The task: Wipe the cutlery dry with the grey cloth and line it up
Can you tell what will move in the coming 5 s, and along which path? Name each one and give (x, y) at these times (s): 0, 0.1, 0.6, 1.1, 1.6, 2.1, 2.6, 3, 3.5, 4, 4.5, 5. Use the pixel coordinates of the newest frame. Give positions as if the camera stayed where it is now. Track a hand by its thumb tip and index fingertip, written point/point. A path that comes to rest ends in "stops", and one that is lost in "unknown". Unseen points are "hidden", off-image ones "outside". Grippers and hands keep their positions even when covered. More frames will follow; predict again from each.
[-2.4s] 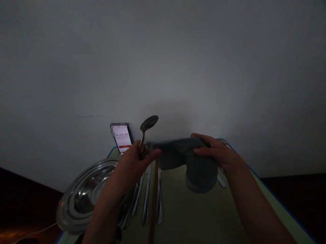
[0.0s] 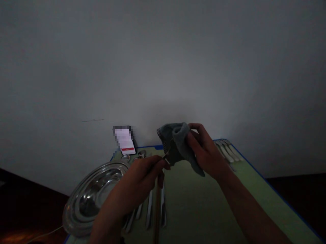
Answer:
metal spoon: (168, 152) (167, 152) (172, 162) (173, 158) (176, 156) (181, 155) (178, 152) (179, 162) (165, 149) (167, 164) (171, 162) (173, 163)
grey cloth: (180, 144) (182, 145) (184, 153) (182, 150) (190, 140) (195, 137) (184, 144) (190, 142) (186, 167) (195, 179) (201, 175) (202, 176)
left hand: (165, 164)/(169, 173) (164, 162)/(168, 173) (171, 171)/(172, 185) (173, 166)/(172, 180) (174, 166)/(176, 177) (176, 166)/(178, 181) (179, 162)/(182, 178) (175, 175)/(179, 183) (167, 153)/(164, 145) (157, 149)/(160, 159) (150, 146)/(155, 155) (160, 148)/(164, 157)
right hand: (186, 133)/(184, 131) (193, 129)/(185, 133) (175, 146)/(182, 140) (178, 141)/(178, 143) (201, 130)/(187, 132) (197, 128)/(194, 131) (190, 134)/(179, 137) (195, 133)/(185, 133) (178, 159)/(176, 162) (185, 173)/(186, 177) (190, 169)/(189, 173) (190, 170)/(192, 175)

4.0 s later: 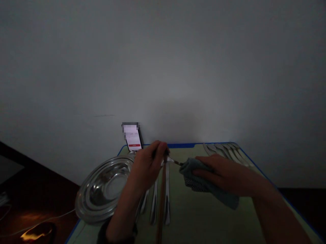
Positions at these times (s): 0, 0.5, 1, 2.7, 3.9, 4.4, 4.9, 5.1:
metal spoon: (176, 162) (180, 160) (181, 161) (176, 181) (176, 173) (170, 148) (159, 142) (172, 143)
grey cloth: (204, 179) (210, 176) (211, 177) (211, 195) (207, 189) (219, 172) (202, 142) (193, 145)
left hand: (167, 146)/(168, 156) (160, 143)/(164, 152) (170, 145)/(173, 154) (174, 194)/(171, 171) (181, 191)/(182, 165) (163, 151)/(163, 138) (164, 146)/(166, 161) (172, 153)/(171, 167)
right hand: (194, 173)/(194, 177) (199, 169)/(197, 173) (199, 170)/(200, 174) (198, 189)/(197, 192) (193, 181)/(191, 185) (205, 162)/(197, 166) (213, 129)/(197, 130) (203, 134)/(196, 134)

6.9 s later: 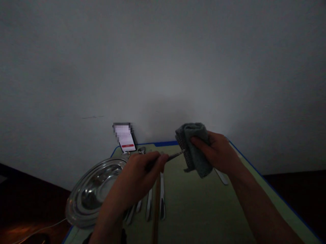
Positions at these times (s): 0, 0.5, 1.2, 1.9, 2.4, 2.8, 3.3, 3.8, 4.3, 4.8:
metal spoon: (176, 155) (173, 158) (177, 153) (165, 165) (175, 157) (191, 169) (176, 157) (176, 163) (171, 159) (165, 162)
grey cloth: (195, 146) (188, 140) (207, 141) (183, 173) (206, 159) (200, 134) (198, 133) (201, 162) (187, 142) (176, 148)
left hand: (167, 158)/(159, 175) (178, 155)/(179, 166) (153, 170)/(157, 167) (163, 169)/(168, 171) (152, 160)/(154, 164) (186, 186)/(184, 188) (170, 171)/(171, 172) (159, 172)/(146, 190) (162, 174)/(151, 195) (169, 171)/(169, 180)
right hand: (190, 139)/(187, 142) (192, 133)/(181, 133) (203, 138)/(197, 138) (179, 176)/(177, 179) (201, 158)/(194, 155) (205, 126)/(193, 128) (201, 125)/(198, 123) (194, 157)/(190, 156) (190, 134)/(181, 136) (182, 137)/(176, 137)

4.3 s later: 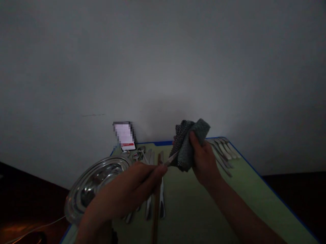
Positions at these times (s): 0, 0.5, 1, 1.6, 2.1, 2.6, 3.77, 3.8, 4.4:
metal spoon: (173, 158) (166, 161) (188, 182) (176, 168) (190, 124) (157, 162) (172, 156) (172, 157) (166, 169)
grey cloth: (188, 142) (177, 148) (181, 147) (195, 140) (188, 144) (182, 173) (206, 160) (206, 160) (190, 176)
left hand: (163, 173)/(152, 194) (170, 170)/(169, 179) (159, 156)/(156, 161) (172, 182)/(167, 196) (172, 168)/(163, 181) (155, 152)/(154, 158) (153, 161)/(155, 146) (153, 161)/(155, 147) (171, 154)/(167, 166)
right hand: (191, 134)/(182, 136) (183, 136)/(177, 137) (179, 142)/(176, 146) (197, 130)/(195, 128) (188, 135)/(183, 138) (176, 170)/(172, 171) (196, 159)/(194, 163) (196, 160)/(194, 164) (181, 173)/(177, 175)

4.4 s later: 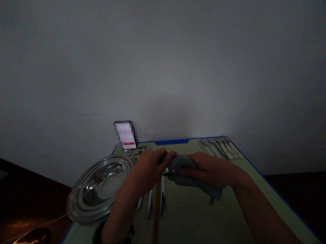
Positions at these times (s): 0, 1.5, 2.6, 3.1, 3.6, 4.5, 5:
metal spoon: (167, 169) (167, 161) (170, 163) (183, 167) (179, 163) (171, 164) (164, 164)
grey cloth: (191, 176) (190, 185) (198, 185) (212, 184) (211, 179) (208, 176) (190, 182)
left hand: (172, 154)/(168, 166) (165, 149)/(163, 163) (162, 170)/(163, 152) (177, 181)/(177, 159) (163, 170)/(163, 156) (153, 170)/(152, 150) (163, 172)/(163, 155)
right hand: (181, 173)/(178, 175) (172, 168)/(168, 168) (178, 170)/(174, 168) (189, 170)/(190, 173) (194, 173)/(190, 166) (186, 162)/(192, 170) (177, 167)/(175, 171)

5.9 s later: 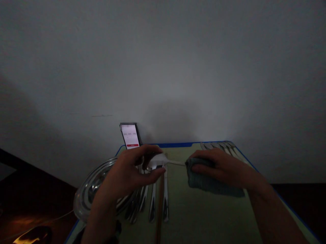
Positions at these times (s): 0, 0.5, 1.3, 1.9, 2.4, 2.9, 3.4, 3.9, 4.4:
metal spoon: (176, 163) (179, 160) (184, 156) (188, 161) (189, 162) (177, 164) (180, 159) (181, 161) (183, 162)
grey cloth: (209, 179) (198, 184) (219, 170) (223, 176) (220, 178) (203, 182) (214, 178) stops
left hand: (161, 169)/(161, 154) (179, 163)/(174, 179) (167, 160)/(168, 152) (175, 164)/(180, 162) (180, 163)/(183, 161) (172, 165)/(166, 164) (169, 160)/(169, 159) (171, 159)/(167, 170) (171, 157)/(169, 169)
right hand: (192, 170)/(187, 168) (180, 171)/(181, 173) (202, 159)/(198, 158) (202, 164)/(200, 164) (200, 166)/(198, 164) (184, 173)/(183, 169) (194, 167)/(191, 163) (196, 168)/(195, 164) (196, 166)/(193, 161)

